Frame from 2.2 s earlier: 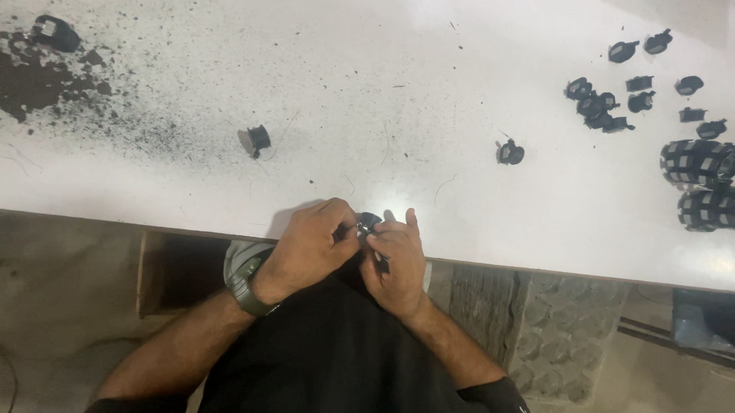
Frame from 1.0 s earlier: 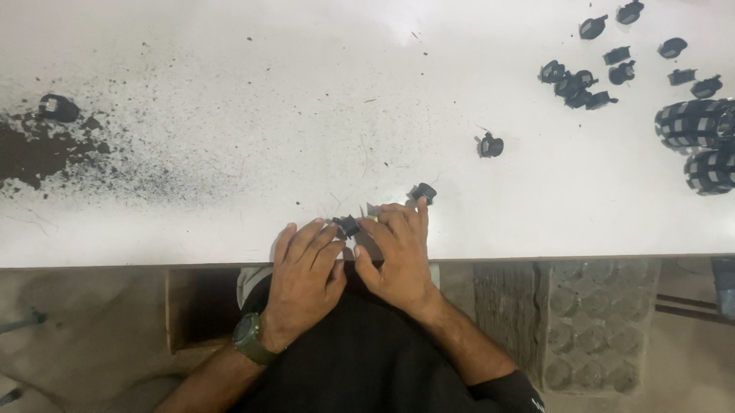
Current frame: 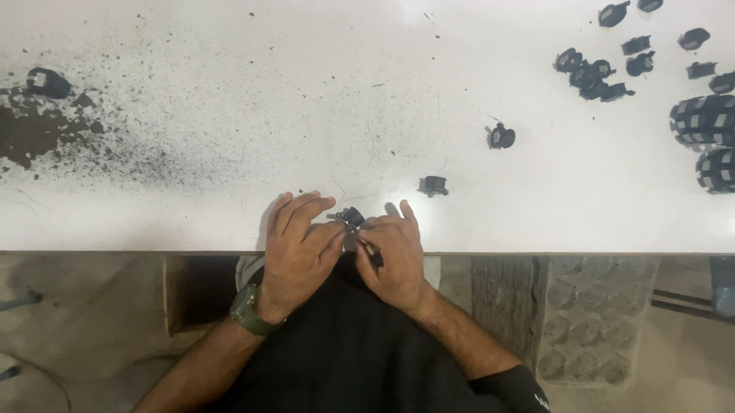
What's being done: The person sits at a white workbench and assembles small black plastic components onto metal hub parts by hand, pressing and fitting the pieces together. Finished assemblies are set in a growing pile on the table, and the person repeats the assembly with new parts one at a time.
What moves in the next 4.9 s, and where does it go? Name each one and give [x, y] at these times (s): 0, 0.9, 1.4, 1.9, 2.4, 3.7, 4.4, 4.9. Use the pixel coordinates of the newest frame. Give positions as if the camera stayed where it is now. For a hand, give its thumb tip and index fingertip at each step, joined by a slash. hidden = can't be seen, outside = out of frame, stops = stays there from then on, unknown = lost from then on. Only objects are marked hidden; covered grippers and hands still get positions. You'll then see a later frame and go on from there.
small thread snips: [370, 249] [369, 245] [368, 249] [364, 256] [364, 256] [372, 202] [377, 199] [382, 253]
left hand: [341, 235]/[339, 227] [339, 233]/[337, 229] [342, 225]/[340, 222] [333, 226]/[334, 218] [333, 227]/[336, 218] [348, 230]/[349, 223] [337, 222]/[335, 208] [343, 224]/[340, 222]
right hand: [361, 244]/[364, 234] [359, 238]/[359, 227] [355, 239]/[356, 229] [356, 243]/[354, 239] [355, 236]/[350, 233] [355, 237]/[364, 209] [359, 234]/[364, 208] [367, 240]/[369, 231]

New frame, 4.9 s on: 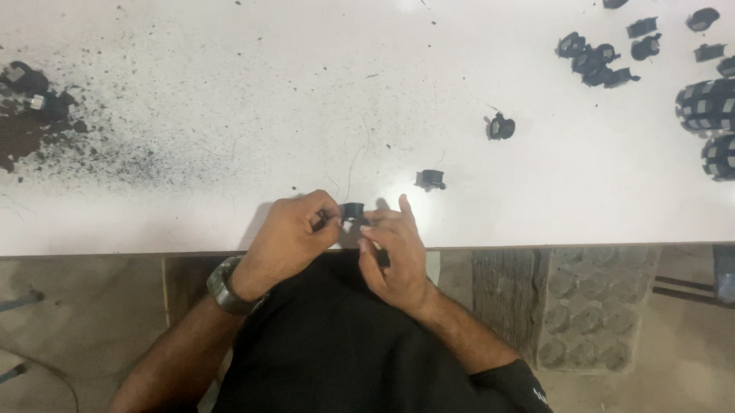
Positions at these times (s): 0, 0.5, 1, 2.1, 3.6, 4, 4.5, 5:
black plastic spool component: [353, 211] [352, 211] [357, 210] [466, 126] stops
black plastic spool component: [25, 78] [25, 78] [25, 78] hidden [354, 221] [351, 219] [351, 218] [344, 221]
black plastic spool component: [49, 106] [49, 106] [49, 106] [329, 160] [346, 163] stops
small thread snips: [378, 251] [368, 248] [372, 248] [363, 234] [371, 247] [370, 251] [369, 251] [363, 257]
left hand: [338, 223]/[335, 220] [339, 222]/[338, 217] [343, 221]/[341, 218] [343, 219]/[348, 173] [343, 237]/[340, 228] [343, 236]/[340, 231] [344, 235]/[340, 229] [334, 233]/[332, 226]
right hand: [363, 238]/[365, 229] [359, 240]/[359, 231] [364, 239]/[360, 229] [366, 241]/[366, 231] [365, 247]/[373, 236] [359, 245]/[361, 238] [359, 245]/[361, 239] [355, 246]/[355, 245]

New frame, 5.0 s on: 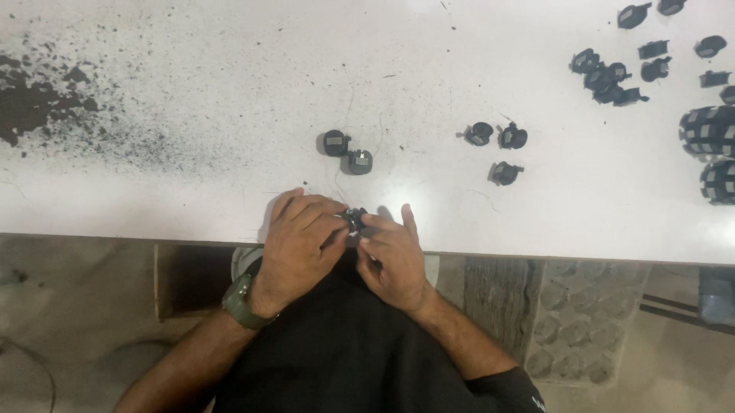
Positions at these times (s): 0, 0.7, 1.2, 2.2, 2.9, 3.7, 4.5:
black plastic spool component: [356, 219] [361, 220] [367, 222] [368, 222] [368, 224] [488, 156] [488, 156]
black plastic spool component: [359, 162] [359, 162] [359, 162] [359, 162] [359, 162] [361, 180] [362, 219]
small thread snips: [372, 257] [378, 227] [382, 206] hidden [380, 255] [409, 203] [385, 207]
left hand: [344, 231]/[344, 223] [338, 228]/[341, 203] [350, 228]/[353, 216] [354, 232]/[345, 227] [357, 237]/[351, 230] [382, 189]/[358, 174] [347, 244]/[347, 231]
right hand: [364, 245]/[365, 244] [386, 232]/[373, 229] [362, 239]/[371, 213] [388, 234]/[387, 228] [374, 247]/[377, 243] [408, 226]/[403, 210] [362, 236]/[376, 214]

